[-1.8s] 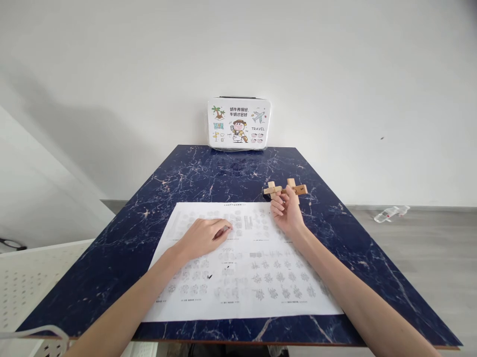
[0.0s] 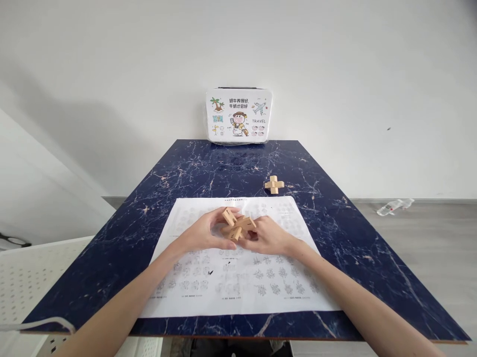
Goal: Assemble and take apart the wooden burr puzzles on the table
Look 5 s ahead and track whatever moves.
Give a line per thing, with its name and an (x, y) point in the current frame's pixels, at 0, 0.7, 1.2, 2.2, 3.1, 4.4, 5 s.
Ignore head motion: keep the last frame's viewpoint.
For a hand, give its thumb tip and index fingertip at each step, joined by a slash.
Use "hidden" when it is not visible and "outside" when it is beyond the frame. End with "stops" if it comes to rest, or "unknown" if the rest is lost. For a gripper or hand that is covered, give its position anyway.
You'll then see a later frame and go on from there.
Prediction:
flat slat wooden burr puzzle: (238, 225) (232, 216) (229, 214) (232, 216) (234, 220) (221, 202) (219, 213)
left hand: (235, 249)/(240, 210) (235, 233)/(236, 201) (230, 220)/(233, 211) (220, 220)/(232, 216) (226, 225)/(237, 221) (218, 208)/(217, 209) (219, 220)/(216, 214)
right hand: (236, 238)/(250, 240) (235, 226)/(251, 231) (240, 215)/(248, 223) (236, 219)/(240, 220) (243, 213)/(236, 214) (249, 202)/(247, 203) (241, 216)/(243, 205)

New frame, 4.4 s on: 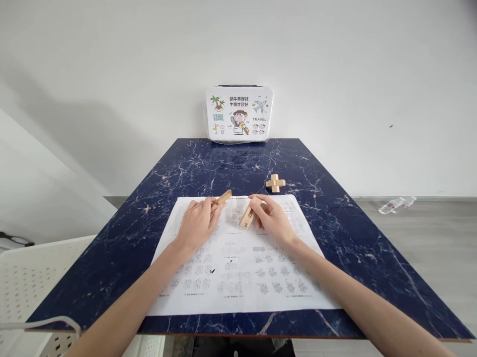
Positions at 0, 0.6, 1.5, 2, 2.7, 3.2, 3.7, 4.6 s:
flat slat wooden burr puzzle: (222, 200) (220, 212) (221, 206) (179, 209) (188, 208) stops
pale chunky wooden burr puzzle: (275, 183) (275, 183) (275, 183) (275, 183) (274, 182) (275, 183) (270, 185) (233, 220)
left hand: (220, 207)/(218, 207) (220, 219)/(218, 213) (222, 214)/(224, 203) (209, 209)/(215, 198) (223, 225)/(227, 232) (223, 225)/(228, 231) (223, 225)/(228, 232) (240, 238)/(239, 206)
right hand: (250, 201)/(248, 202) (242, 215)/(244, 203) (239, 226)/(235, 209) (245, 218)/(240, 211) (264, 193)/(267, 187) (265, 195)/(276, 173) (264, 196)/(266, 185) (239, 229)/(248, 230)

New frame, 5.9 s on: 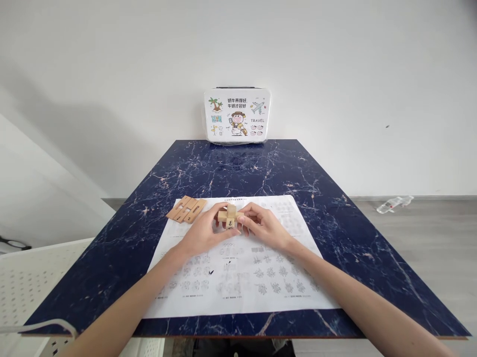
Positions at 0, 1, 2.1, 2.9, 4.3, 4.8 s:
left hand: (241, 230)/(232, 207) (230, 214)/(234, 206) (238, 226)/(234, 211) (238, 226)/(231, 201) (233, 234)/(235, 205) (232, 236)/(235, 204)
right hand: (238, 217)/(240, 220) (235, 222)/(236, 222) (238, 217)/(239, 219) (233, 225)/(231, 231) (238, 231)/(234, 238) (238, 233)/(238, 241)

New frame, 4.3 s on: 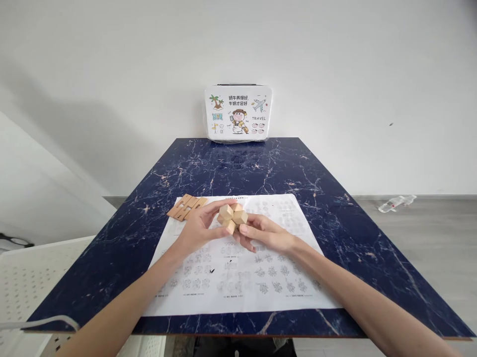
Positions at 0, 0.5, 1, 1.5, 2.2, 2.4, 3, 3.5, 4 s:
pale chunky wooden burr puzzle: (233, 218) (232, 220) (229, 217) (230, 222) (231, 223) (232, 223) (238, 207) (238, 205) (230, 217)
left hand: (233, 232)/(236, 204) (232, 234)/(235, 203) (241, 233)/(237, 199) (238, 239)/(241, 205) (237, 233)/(241, 213) (237, 234)/(243, 214) (227, 211)/(227, 207) (224, 218)/(221, 199) (238, 230)/(232, 206)
right hand: (239, 230)/(235, 237) (238, 232)/(238, 240) (238, 225)/(237, 227) (238, 231)/(242, 236) (239, 225)/(243, 230) (241, 222)/(241, 226) (247, 213)/(242, 208) (247, 212)/(243, 207) (240, 221)/(234, 218)

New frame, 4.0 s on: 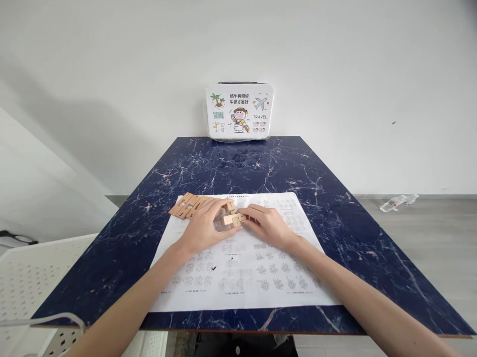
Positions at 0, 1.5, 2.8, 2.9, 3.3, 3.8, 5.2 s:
flat slat wooden burr puzzle: (187, 206) (187, 206) (187, 206) (187, 206) (187, 206) (187, 206) (171, 230)
pale chunky wooden burr puzzle: (233, 215) (227, 216) (201, 212) stops
left hand: (239, 228)/(234, 204) (234, 220)/(237, 210) (231, 232)/(235, 234) (231, 232)/(235, 233) (230, 232)/(234, 233) (222, 219)/(227, 218) (177, 231)/(165, 215)
right hand: (242, 219)/(236, 216) (245, 221)/(232, 211) (243, 225)/(240, 233) (243, 225)/(240, 233) (243, 225)/(241, 234) (242, 226)/(235, 230) (241, 226)/(233, 230)

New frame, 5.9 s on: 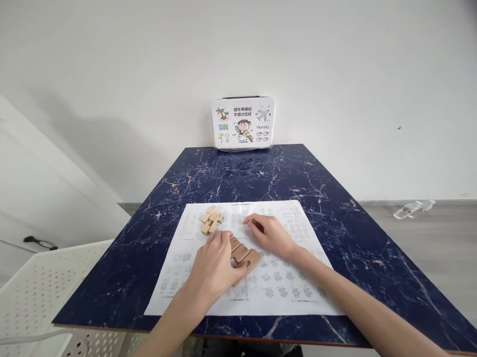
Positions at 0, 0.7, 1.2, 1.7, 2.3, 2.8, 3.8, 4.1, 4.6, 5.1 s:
flat slat wooden burr puzzle: (241, 254) (244, 228) (245, 228) (245, 226) (243, 227) (241, 227) (243, 210) (242, 210) (242, 211) (241, 214)
slotted wooden puzzle slat: hidden hidden (250, 235) (252, 234) (252, 213) (253, 210) (249, 199) (250, 200) (249, 203) (247, 206)
left hand: (246, 260)/(235, 244) (249, 231)/(243, 216) (233, 221)/(234, 219) (234, 221)/(232, 220) (234, 221)/(232, 217) (244, 231)/(235, 231) (237, 214)/(237, 227) stops
right hand: (250, 225)/(244, 227) (253, 223)/(255, 221) (253, 242)/(259, 227) (254, 242)/(261, 229) (259, 207)/(266, 219) (262, 202)/(269, 217) (258, 208)/(247, 200) (256, 211)/(246, 205) (257, 217)/(246, 199) (257, 218)/(246, 200)

